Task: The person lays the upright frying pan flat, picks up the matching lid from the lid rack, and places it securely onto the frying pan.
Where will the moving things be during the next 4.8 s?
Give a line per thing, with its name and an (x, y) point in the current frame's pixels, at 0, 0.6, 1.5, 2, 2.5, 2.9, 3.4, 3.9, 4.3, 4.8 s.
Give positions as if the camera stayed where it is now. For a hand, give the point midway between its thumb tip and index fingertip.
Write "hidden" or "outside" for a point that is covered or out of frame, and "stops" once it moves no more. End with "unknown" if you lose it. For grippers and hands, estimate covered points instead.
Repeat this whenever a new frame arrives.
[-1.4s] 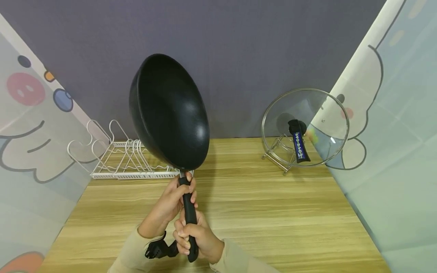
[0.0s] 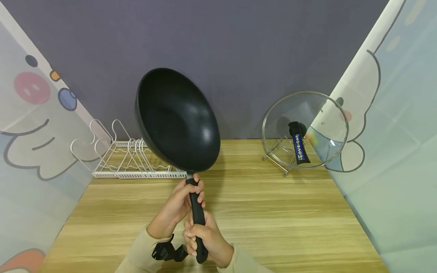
black frying pan: (179, 121) (184, 125) (192, 129) (194, 132) (197, 133) (199, 134) (202, 135) (206, 137) stops
left hand: (196, 188) (199, 187) (204, 185) (206, 185) (208, 185) (209, 184) (209, 186) stops
right hand: (186, 236) (189, 235) (194, 232) (194, 231) (194, 230) stops

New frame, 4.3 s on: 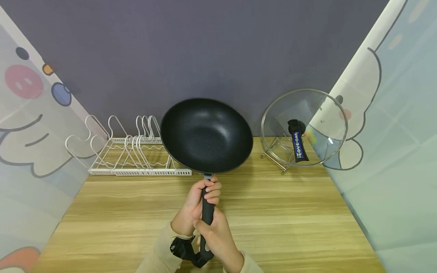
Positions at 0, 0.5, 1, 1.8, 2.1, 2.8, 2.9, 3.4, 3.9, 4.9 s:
black frying pan: (207, 136) (208, 135) (210, 138) (211, 139) (210, 141) (215, 140) (215, 140) (215, 140) stops
left hand: (210, 186) (211, 186) (211, 188) (211, 190) (211, 191) (210, 191) (210, 191) (208, 191) (207, 192) (199, 195)
right hand: (193, 225) (192, 226) (192, 227) (194, 233) (195, 234) (196, 235) (196, 234) (202, 233) (227, 211) (275, 158)

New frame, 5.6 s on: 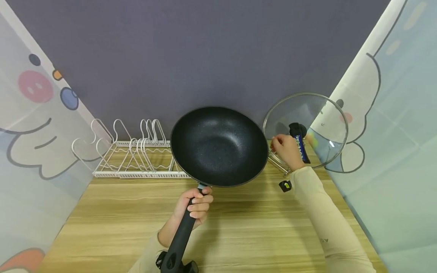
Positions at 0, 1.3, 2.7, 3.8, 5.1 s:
black frying pan: (219, 146) (222, 149) (223, 151) (227, 152) (233, 158)
left hand: (200, 198) (200, 202) (201, 204) (206, 206) (214, 216)
right hand: (275, 142) (260, 124) (260, 128) (264, 128) (268, 132)

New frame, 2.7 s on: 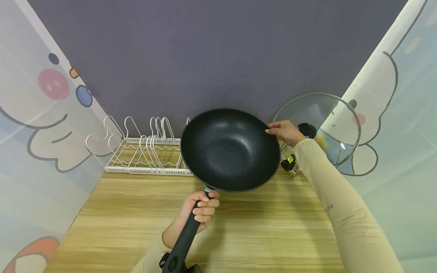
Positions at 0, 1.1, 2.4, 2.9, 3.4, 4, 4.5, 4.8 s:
black frying pan: (230, 150) (234, 152) (239, 158) (241, 160) (242, 161) (244, 165) (246, 169) (249, 172)
left hand: (206, 202) (211, 204) (219, 214) (220, 216) (220, 216) (218, 217) (217, 220) (216, 220)
right hand: (268, 128) (272, 129) (276, 133) (278, 135) (280, 137) (283, 143) (287, 151) (291, 157)

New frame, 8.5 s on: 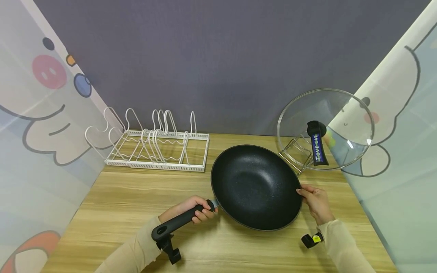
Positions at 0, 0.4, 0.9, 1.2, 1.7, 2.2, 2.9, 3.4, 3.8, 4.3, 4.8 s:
left hand: (212, 215) (210, 213) (207, 212) (207, 211) (206, 211) (205, 211) (204, 211) (201, 208) (195, 204) (187, 197) (179, 188)
right hand: (302, 191) (302, 192) (300, 193) (299, 193) (299, 194) (299, 194) (298, 193) (299, 193) (307, 185) (322, 170) (323, 162)

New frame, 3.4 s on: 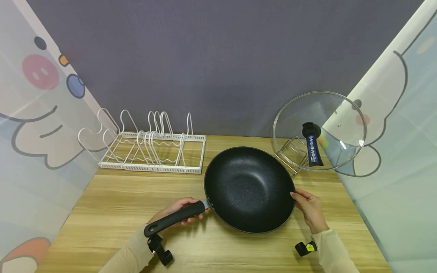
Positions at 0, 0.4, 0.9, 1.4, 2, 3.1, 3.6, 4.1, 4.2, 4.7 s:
left hand: (199, 210) (192, 207) (184, 199) (176, 191) (170, 180) (176, 159) (198, 153) (219, 150) (222, 149) (238, 148)
right hand: (295, 194) (303, 185) (318, 171) (319, 162) (318, 153) (317, 147) (314, 145) (310, 145) stops

